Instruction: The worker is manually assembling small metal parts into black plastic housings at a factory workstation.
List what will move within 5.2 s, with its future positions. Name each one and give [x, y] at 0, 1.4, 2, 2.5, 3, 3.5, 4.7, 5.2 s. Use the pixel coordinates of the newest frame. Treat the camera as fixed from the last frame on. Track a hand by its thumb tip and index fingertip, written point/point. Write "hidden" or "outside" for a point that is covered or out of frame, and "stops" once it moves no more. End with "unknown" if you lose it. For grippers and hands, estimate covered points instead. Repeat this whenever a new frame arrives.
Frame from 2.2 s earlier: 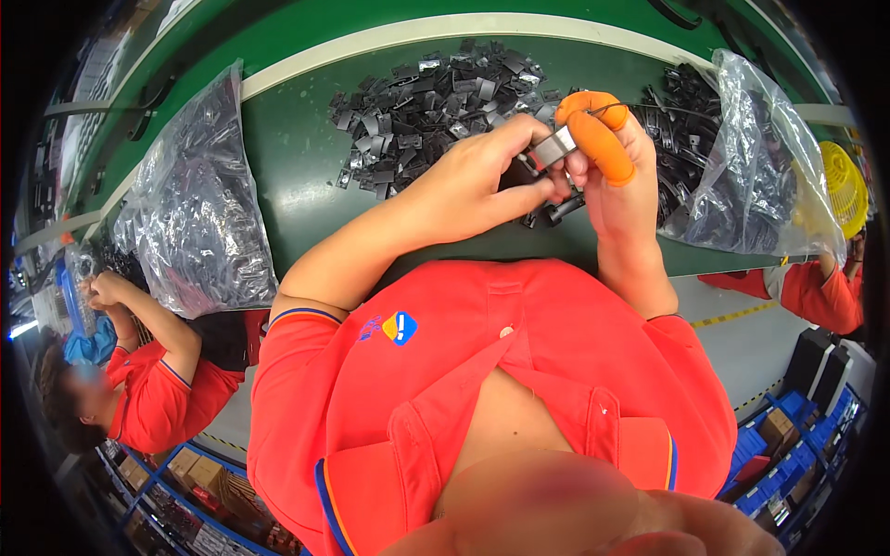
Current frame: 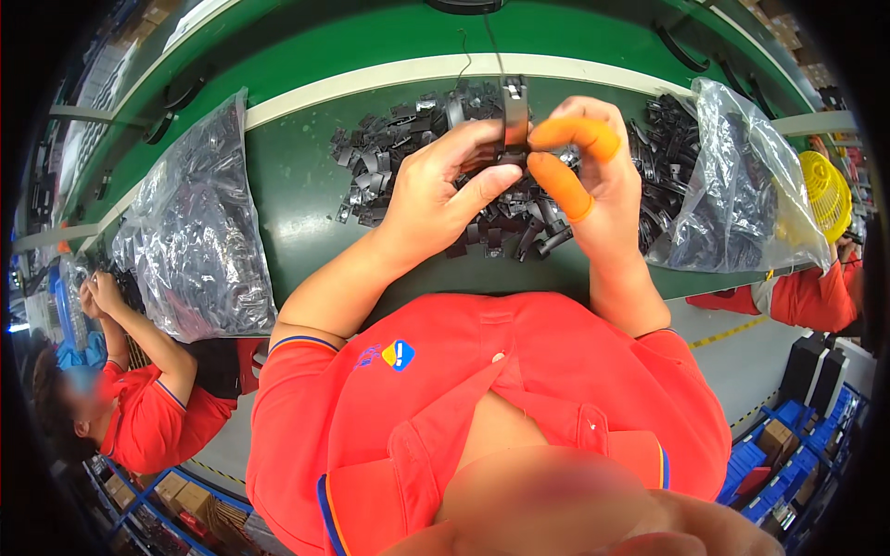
black headband with metal ends: [506, 150] [494, 185] [506, 195] [539, 181] [524, 142] hidden [386, 34] [386, 34]
left hand: [514, 175]/[515, 135] [540, 220]/[540, 188] [563, 234]/[551, 203] [573, 221]/[569, 187] [535, 160]/[532, 135] [420, 32]/[427, 2] [365, 9]/outside [304, 42]/[309, 28]
right hand: [540, 158]/[542, 121] [506, 215]/[508, 173] [512, 216]/[516, 185] [599, 169]/[567, 138] [589, 125]/[555, 97] [583, 135]/[581, 116] [600, 171]/[601, 162] [609, 143]/[609, 128]

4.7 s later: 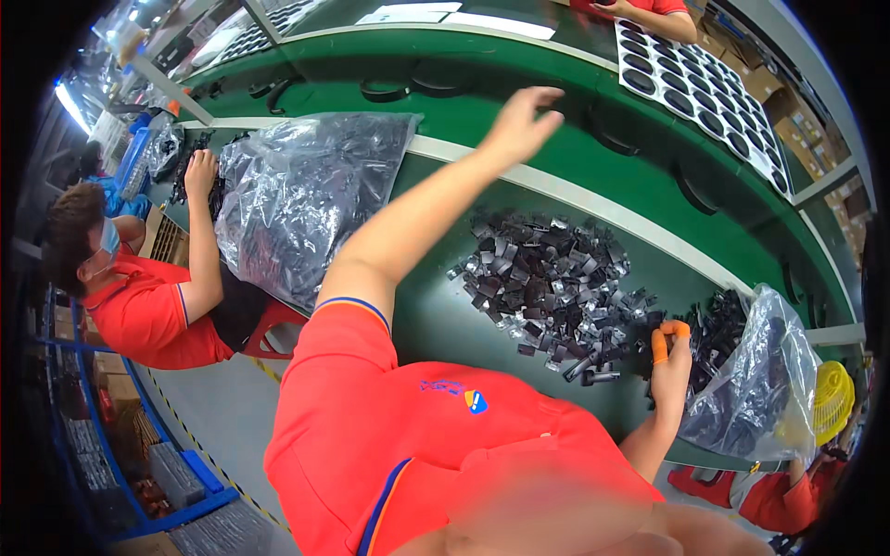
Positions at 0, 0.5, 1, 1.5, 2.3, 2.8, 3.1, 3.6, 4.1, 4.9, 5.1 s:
black headband with metal ends: [385, 95] [385, 95] [394, 95] [462, 124] [617, 312] [609, 341] [610, 344] [607, 342] [604, 338] [600, 341] [598, 342]
curved black plastic strip: hidden [672, 311] [669, 300] [669, 298] [641, 302] [627, 306] stops
left hand: [556, 120]/[555, 94] [483, 108]/[492, 98] [434, 98]/[430, 90] [441, 87]/[433, 84] [601, 262]/[618, 269] [613, 276]/[626, 275] [617, 286]/[629, 282] [613, 285]/[620, 297] stops
right hand: [658, 335]/[662, 328] [675, 315]/[679, 303] [673, 313]/[680, 299] [672, 310]/[682, 296] [672, 307]/[661, 285] [651, 308]/[649, 288] [648, 315]/[648, 294] [681, 322]/[643, 303] [663, 315]/[653, 303] [663, 314]/[663, 293] [662, 318]/[660, 302]

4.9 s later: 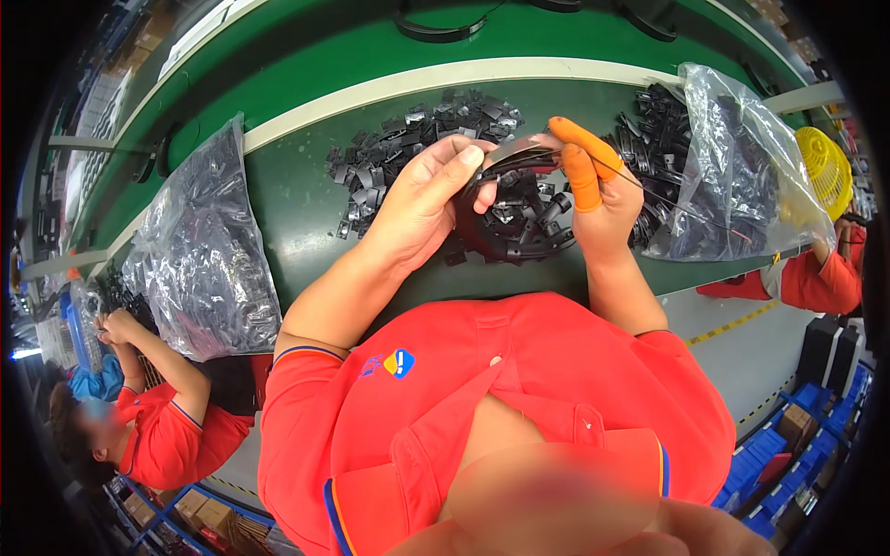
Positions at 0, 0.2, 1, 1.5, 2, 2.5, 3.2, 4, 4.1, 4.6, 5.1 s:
black headband with metal ends: [476, 234] [478, 234] [498, 186] [497, 221] [491, 216] [491, 218] [377, 149] [403, 151] [399, 163] [405, 170] [427, 167]
left hand: [475, 143]/[498, 154] [481, 150]/[498, 159] [501, 179]/[503, 193] [524, 237]/[522, 188] [500, 231]/[516, 196] [515, 234]/[523, 201] [309, 115]/[353, 75] [333, 125]/[365, 83] [337, 137]/[362, 95] [360, 138]/[377, 98] [393, 135]/[404, 97]
right hand: [568, 148]/[557, 124] [571, 154]/[560, 136] [566, 154]/[527, 147] [538, 170]/[533, 156] [539, 172]/[525, 165] [544, 168]/[528, 162] [605, 106]/[581, 94] [551, 134]/[552, 117] [544, 137]/[545, 117] [540, 120]/[539, 109] [528, 100]/[522, 84]

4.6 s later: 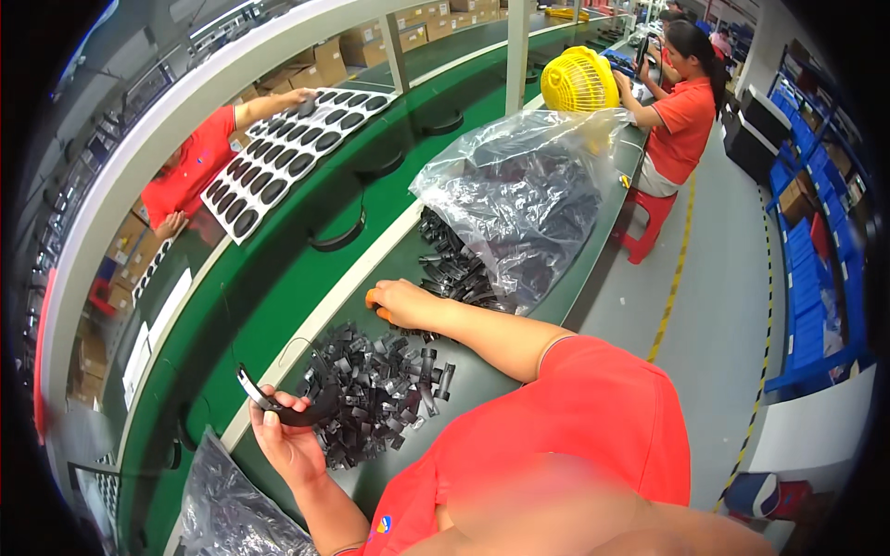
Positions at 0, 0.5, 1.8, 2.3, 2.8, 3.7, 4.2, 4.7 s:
black headband with metal ends: [303, 416] [303, 407] [362, 365] [376, 363] [374, 375] [383, 378] [384, 385] [390, 392]
left hand: [267, 413]/[264, 387] [281, 403]/[274, 378] [361, 380]/[344, 358] [370, 376]/[365, 358] [367, 378]/[364, 365] [368, 388]/[370, 377] [380, 398]/[376, 369] [407, 406]/[389, 376]
right hand: [381, 312]/[375, 305] [354, 313]/[345, 305] [358, 367]/[346, 353] [355, 361]/[345, 354] [353, 366]/[341, 363] [365, 411]/[341, 381] [367, 405]/[347, 382] [373, 410]/[359, 395]

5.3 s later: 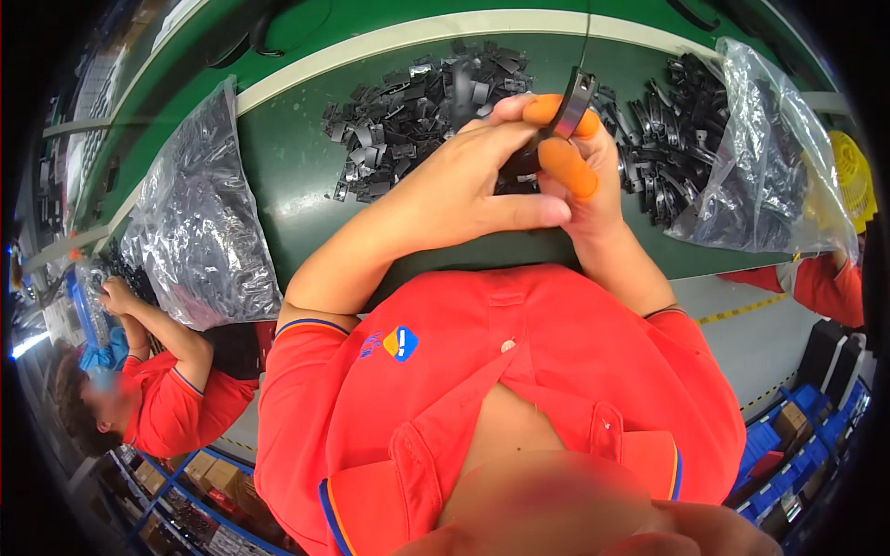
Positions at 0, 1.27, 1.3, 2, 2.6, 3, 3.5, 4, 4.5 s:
black headband with metal ends: [526, 156] hidden hidden outside stops
black headband with metal ends: hidden hidden hidden [190, 54] [284, 27] [238, 40] [486, 151] [498, 180] [490, 188]
curved black plastic strip: hidden hidden hidden [619, 97] [611, 72] [619, 85] [561, 117] [536, 125] [542, 119]
right hand: [536, 157]/[516, 112] [617, 130]/[615, 103] [620, 136]/[614, 110] [627, 109]/[630, 94] [629, 85]/[625, 68] [647, 96]/[639, 77] [605, 104]/[570, 88] [572, 110]/[560, 87] [606, 85]/[525, 90]

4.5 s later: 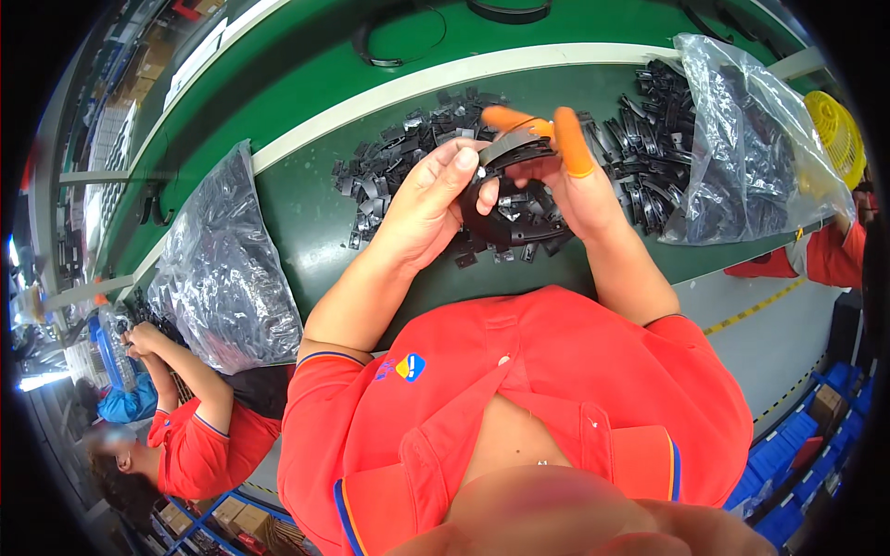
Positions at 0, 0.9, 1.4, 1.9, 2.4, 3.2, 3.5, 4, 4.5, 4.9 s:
black headband with metal ends: [481, 222] [486, 200] [489, 172] [485, 182] [485, 197] [416, 230] [400, 230] [434, 143] [467, 159] [490, 167]
small black plastic clip: hidden [572, 76] [572, 76] [572, 76] [572, 76] [572, 76] [521, 75] [528, 102] [471, 165] [490, 180]
left hand: [468, 144]/[496, 153] [460, 148]/[481, 147] [483, 162]/[492, 172] [497, 182]/[496, 181] [491, 214]/[497, 180] [291, 176]/[356, 139] [239, 188]/[284, 133] [424, 152]/[428, 110] [489, 185]/[469, 132] [495, 192]/[489, 147]
right hand: [568, 113]/[502, 131] [558, 130]/[522, 121] [557, 137]/[509, 134] [517, 164]/[504, 152] [532, 151]/[515, 152] [591, 74]/[562, 71] [526, 81]/[522, 60] [558, 106]/[540, 76] [513, 164]/[515, 137] [516, 157]/[491, 130]

